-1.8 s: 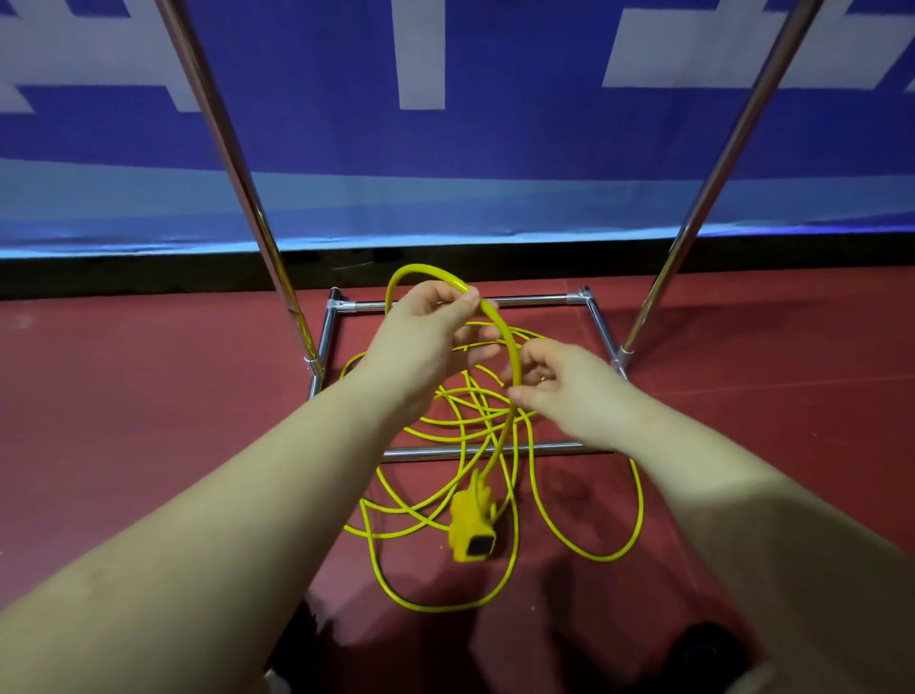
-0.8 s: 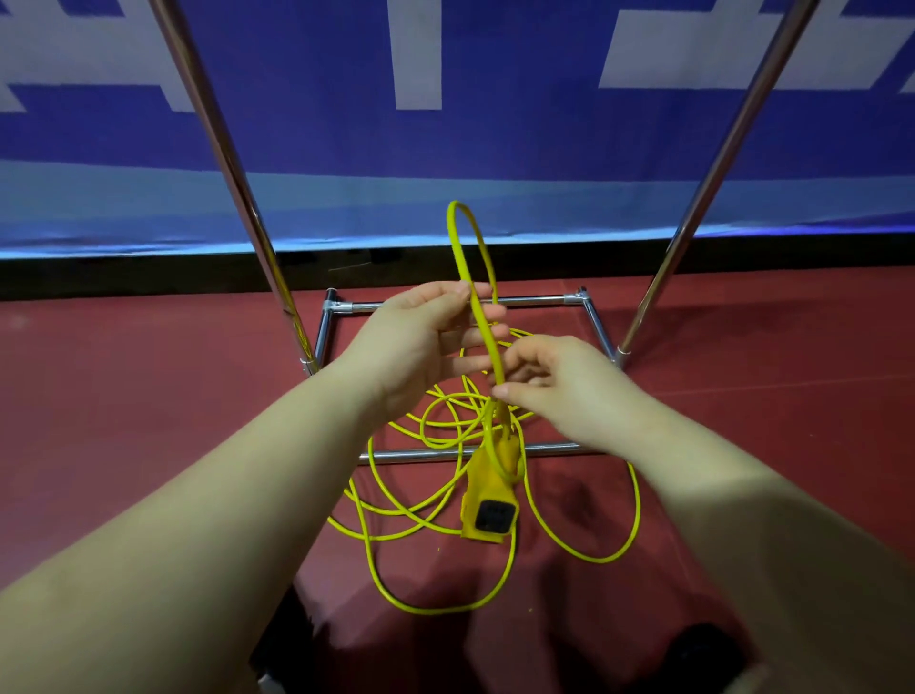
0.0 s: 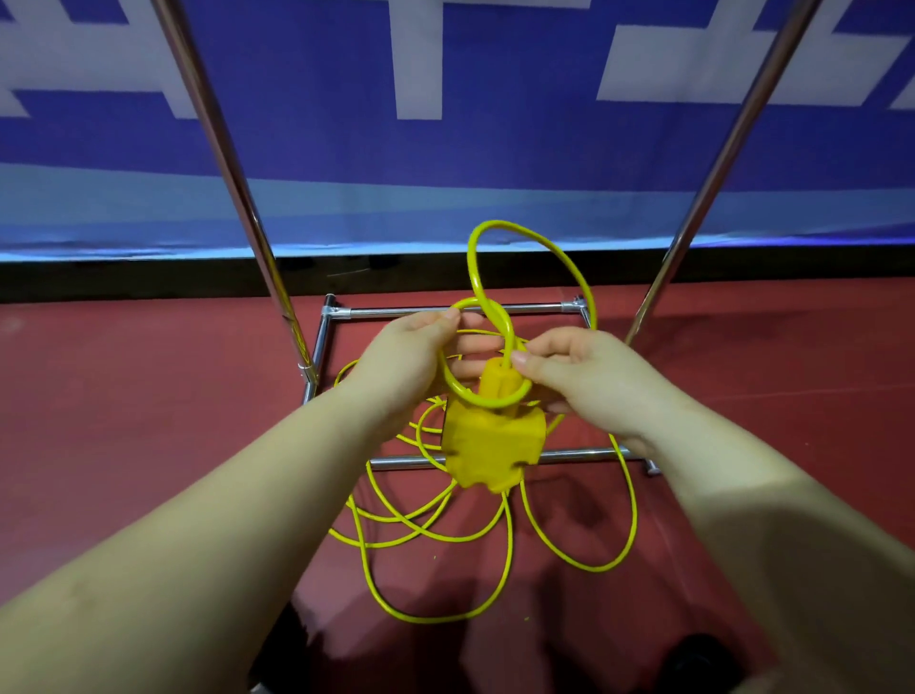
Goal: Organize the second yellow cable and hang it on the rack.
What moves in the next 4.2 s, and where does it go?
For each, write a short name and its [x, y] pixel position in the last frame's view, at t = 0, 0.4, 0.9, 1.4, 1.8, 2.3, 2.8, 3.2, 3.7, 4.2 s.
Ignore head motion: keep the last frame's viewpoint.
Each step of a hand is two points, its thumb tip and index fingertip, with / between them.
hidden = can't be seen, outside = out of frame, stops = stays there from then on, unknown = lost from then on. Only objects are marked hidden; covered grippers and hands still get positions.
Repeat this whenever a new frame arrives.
yellow extension cable with multi-socket head: [490, 426] [497, 405] [482, 388] [471, 386] [477, 386] [481, 382] [479, 381] [495, 390] [511, 377] [504, 384]
left hand: [458, 311]/[488, 326] [507, 311]/[513, 351] [484, 287]/[489, 323] [444, 284]/[458, 323] [492, 320]/[484, 335] [465, 296]/[485, 330] [464, 288]/[484, 317] [478, 311]/[495, 360] [401, 288]/[430, 319] [435, 341]/[435, 333]
right hand: [506, 356]/[512, 366] [566, 308]/[557, 322] [542, 314]/[541, 322] [501, 360]/[529, 359] [497, 364]/[534, 382] [532, 341]/[527, 345] [530, 335]/[522, 347] [516, 342]/[525, 331] [576, 298]/[576, 296] [545, 333]/[554, 307]

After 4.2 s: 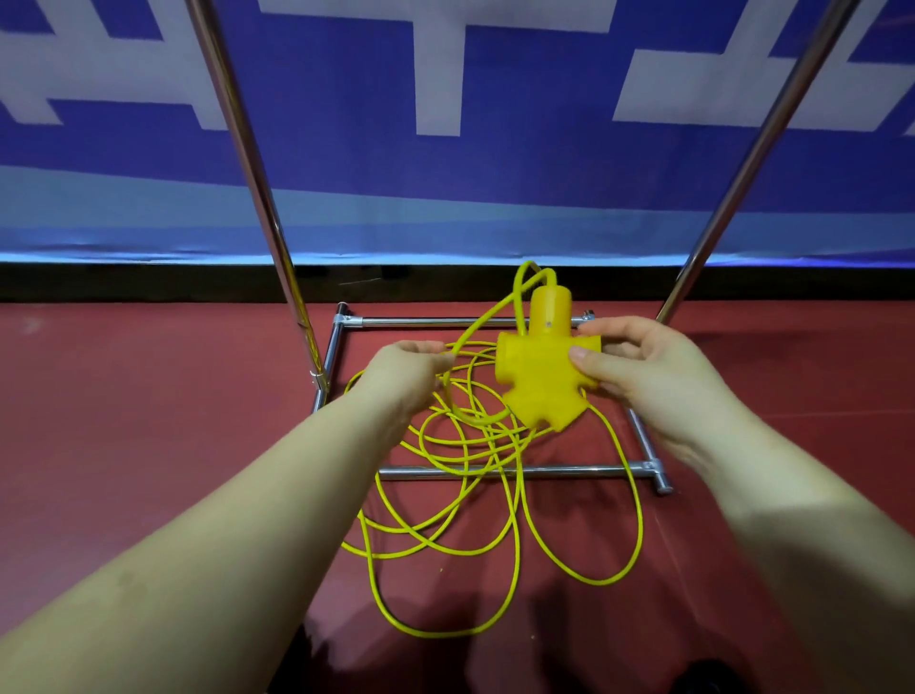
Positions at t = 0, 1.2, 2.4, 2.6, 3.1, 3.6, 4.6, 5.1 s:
yellow extension cable with multi-socket head: [522, 401] [510, 452] [501, 468] [489, 467] [471, 458] [462, 425] [490, 453] [448, 448]
left hand: [454, 356]/[453, 347] [522, 354]/[518, 375] [536, 415]/[512, 403] [523, 396]/[517, 418] [522, 346]/[518, 379] [453, 220]/[474, 255] [531, 347]/[547, 369] [449, 315]/[464, 324]
right hand: [566, 352]/[575, 326] [560, 351]/[546, 366] [618, 309]/[615, 315] [632, 310]/[620, 315] [593, 340]/[627, 290] [550, 420]/[550, 419] [575, 285]/[564, 300] [528, 358]/[520, 350]

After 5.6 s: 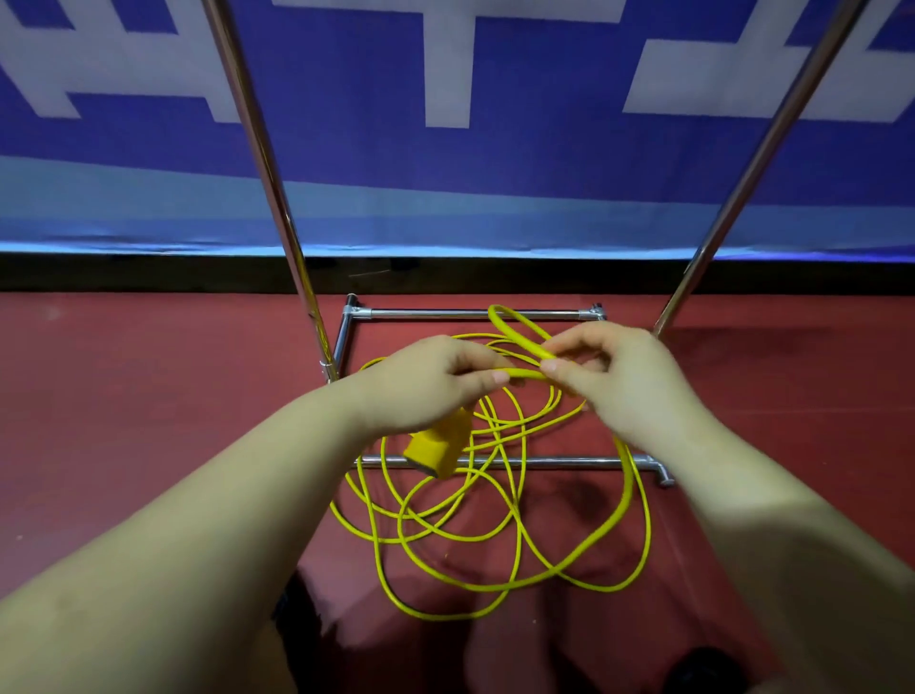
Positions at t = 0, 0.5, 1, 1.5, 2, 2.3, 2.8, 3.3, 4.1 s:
yellow extension cable with multi-socket head: [457, 436] [465, 436] [485, 444] [481, 446] [494, 440] [480, 415] [470, 413] [482, 435] [438, 396]
left hand: [511, 370]/[519, 389] [505, 339]/[466, 334] [468, 342]/[481, 357] [455, 335]/[485, 362] [474, 329]/[496, 339] [404, 288]/[429, 292] [438, 319]/[469, 331] [467, 331]/[487, 338] [328, 254]/[342, 264]
right hand: [539, 358]/[540, 349] [519, 377]/[514, 370] [512, 373]/[512, 357] [541, 353]/[545, 353] [474, 386]/[480, 403] [483, 438]/[491, 417] [492, 384]/[493, 372] [485, 382]/[490, 380] [557, 460]/[557, 454]

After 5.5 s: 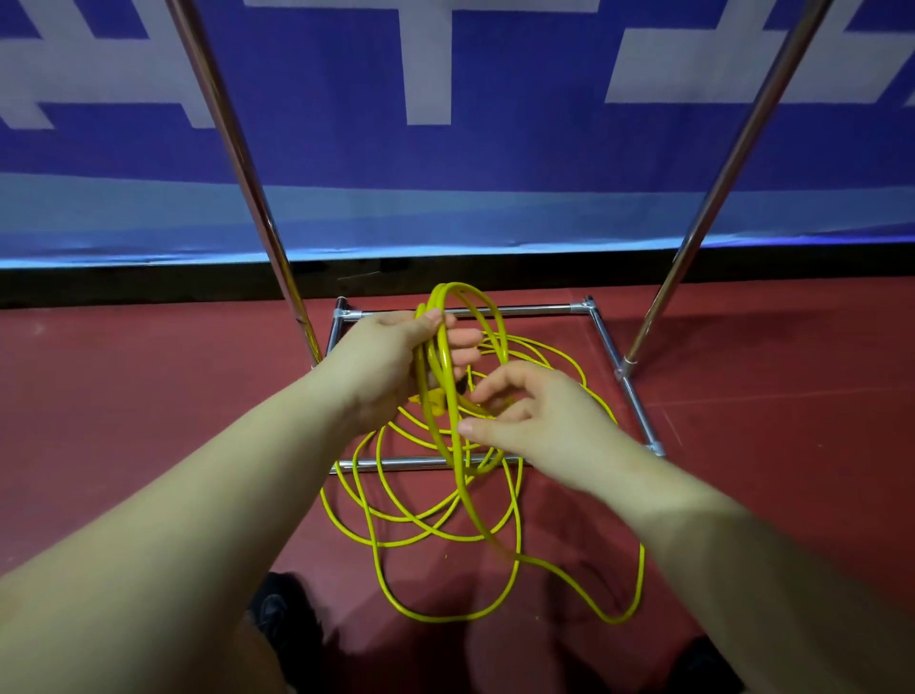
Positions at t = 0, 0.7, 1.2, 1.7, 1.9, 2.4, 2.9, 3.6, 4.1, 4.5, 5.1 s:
yellow extension cable with multi-socket head: [450, 422] [431, 421] [460, 429] [472, 423] [464, 416] [428, 417] [452, 434] [459, 416] [433, 407] [438, 416] [478, 435]
left hand: [441, 309]/[463, 321] [405, 303]/[432, 316] [472, 342]/[490, 367] [474, 321]/[497, 336] [455, 306]/[479, 317] [336, 264]/[352, 277] [460, 346]/[470, 354] [467, 325]/[487, 337] [397, 300]/[420, 301] [432, 319]/[453, 331] [510, 349]/[529, 368]
right hand: [448, 427]/[475, 401] [528, 346]/[518, 331] [508, 352]/[500, 348] [481, 394]/[492, 375] [461, 434]/[479, 421] [572, 486]/[573, 493] [538, 345]/[538, 352] [461, 427]/[487, 423] [510, 391]/[522, 375] [532, 343]/[533, 345] [516, 327]/[521, 339]

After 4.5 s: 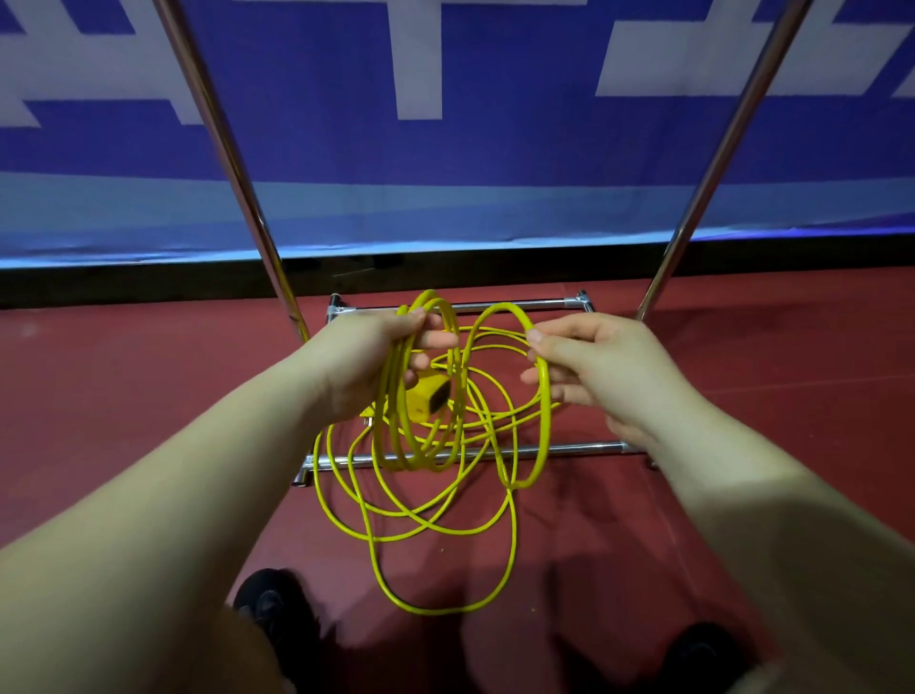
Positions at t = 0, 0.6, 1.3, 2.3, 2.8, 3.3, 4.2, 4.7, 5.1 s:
yellow extension cable with multi-socket head: [429, 408] [470, 427] [447, 410] [422, 418] [460, 421] [429, 400] [410, 413] [454, 414] [464, 420]
left hand: [422, 312]/[443, 323] [500, 341]/[519, 359] [451, 289]/[459, 307] [440, 313]/[442, 324] [497, 354]/[502, 368] [413, 290]/[430, 292] [383, 290]/[402, 301] [466, 319]/[482, 345] [496, 326]/[507, 358]
right hand: [522, 334]/[522, 336] [505, 319]/[511, 331] [453, 429]/[460, 427] [547, 340]/[542, 341] [568, 287]/[554, 303] [465, 452]/[466, 423] [535, 331]/[522, 319] [496, 327]/[498, 333] [471, 349]/[482, 354]

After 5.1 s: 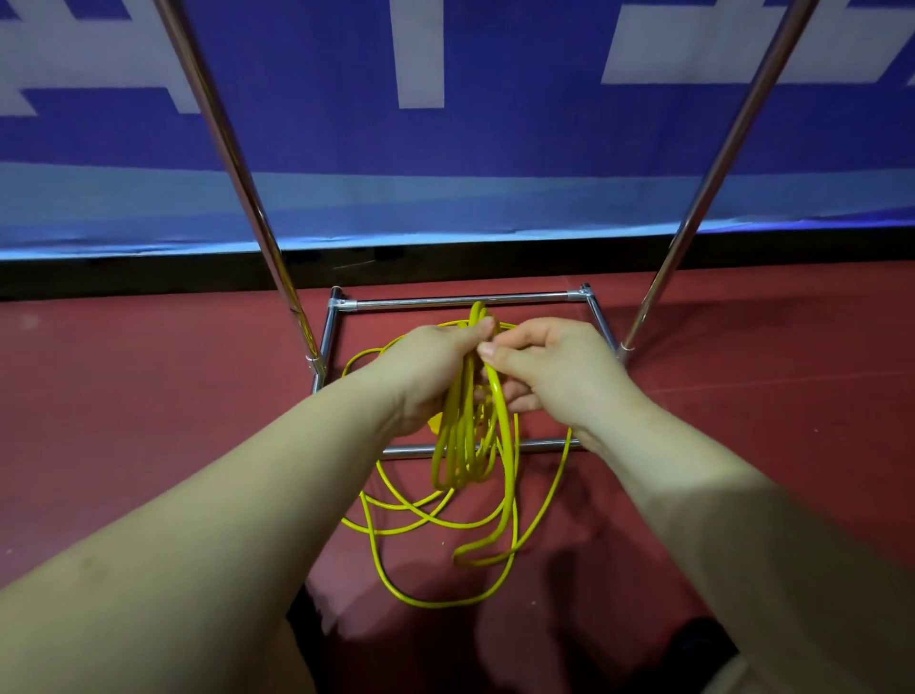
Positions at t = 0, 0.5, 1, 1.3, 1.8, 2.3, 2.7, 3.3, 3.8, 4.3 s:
yellow extension cable with multi-socket head: [465, 415] [440, 386] [384, 391] [379, 392] [376, 390] [385, 404] [396, 403] [445, 374] [457, 372] [453, 427]
left hand: [498, 319]/[509, 351] [387, 262]/[402, 274] [346, 256]/[346, 269] [362, 272]/[354, 284] [370, 278]/[366, 296] [378, 284]/[373, 304] [373, 288]/[368, 300] [398, 282]/[412, 295] [436, 295]/[466, 310] [487, 377]/[484, 362]
right hand: [472, 342]/[483, 348] [457, 418]/[475, 441] [533, 475]/[532, 465] [538, 419]/[551, 417] [529, 360]/[528, 371] [510, 408]/[507, 427] [545, 399]/[572, 424] [445, 399]/[458, 368] [464, 370]/[468, 386] [476, 413]/[498, 432]

